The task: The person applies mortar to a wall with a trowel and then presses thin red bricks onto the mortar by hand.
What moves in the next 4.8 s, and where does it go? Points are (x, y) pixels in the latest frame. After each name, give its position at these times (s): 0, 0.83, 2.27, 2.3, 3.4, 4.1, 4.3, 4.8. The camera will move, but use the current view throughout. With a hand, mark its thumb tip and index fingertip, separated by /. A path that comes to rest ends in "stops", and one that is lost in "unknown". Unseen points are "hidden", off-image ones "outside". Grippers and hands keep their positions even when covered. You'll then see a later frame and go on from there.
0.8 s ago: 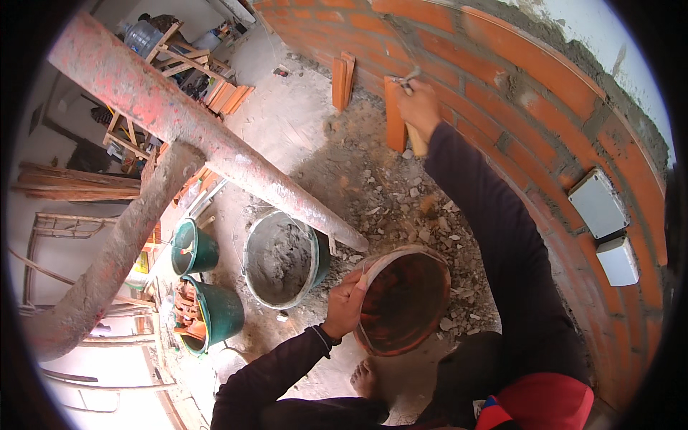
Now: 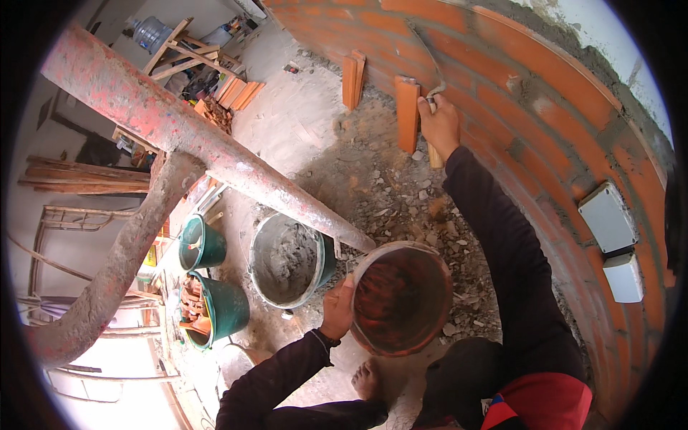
orange mortar bucket: (400, 299) (395, 301) (398, 296) (397, 296) (408, 309) (411, 312) stops
trowel with wooden handle: (439, 77) (462, 110) (520, 306) (518, 292) (435, 305) (438, 291) (439, 288) (424, 294)
left hand: (348, 282)/(362, 284) (343, 285)/(358, 292) (354, 269)/(366, 268) (358, 269)/(370, 270) (384, 275)/(393, 271) (387, 281)/(393, 279) (392, 281)/(389, 297) (392, 288)/(392, 299)
right hand: (418, 101)/(425, 109) (444, 142)/(448, 156) (530, 333)/(532, 324) (533, 334)/(534, 321) (467, 301)/(469, 296) (469, 318)/(475, 307) (468, 311)/(477, 306) (437, 301)/(449, 294)

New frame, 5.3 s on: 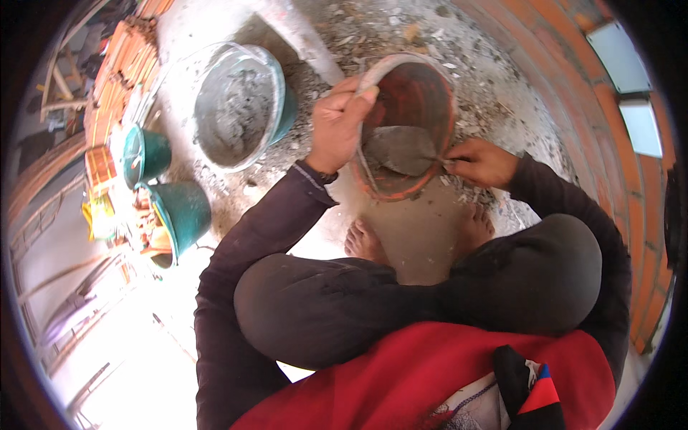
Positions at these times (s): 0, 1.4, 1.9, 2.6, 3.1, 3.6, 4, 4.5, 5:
orange mortar bucket: (403, 126) (414, 127) (412, 128) (412, 127) (413, 128) (411, 129) (412, 126) (426, 133) (438, 131)
trowel with wooden handle: (411, 152) (422, 145) (426, 136) (432, 110) (429, 126) (427, 136) (419, 165) (461, 122) (446, 149)
left hand: (373, 94)/(376, 108) (392, 92)/(380, 114) (393, 92)/(380, 114) (392, 92)/(382, 113) (395, 91)/(385, 112) (393, 91)/(383, 113) (384, 87)/(384, 104) (411, 91)/(412, 95) (423, 92)/(426, 95)
right hand: (453, 167)/(457, 173) (449, 159)/(460, 154) (453, 139)/(459, 134) (466, 137)/(467, 126) (454, 134)/(470, 132) (453, 148)/(466, 141) (456, 177)/(466, 176) (502, 167)/(505, 152) (492, 155)/(485, 140)

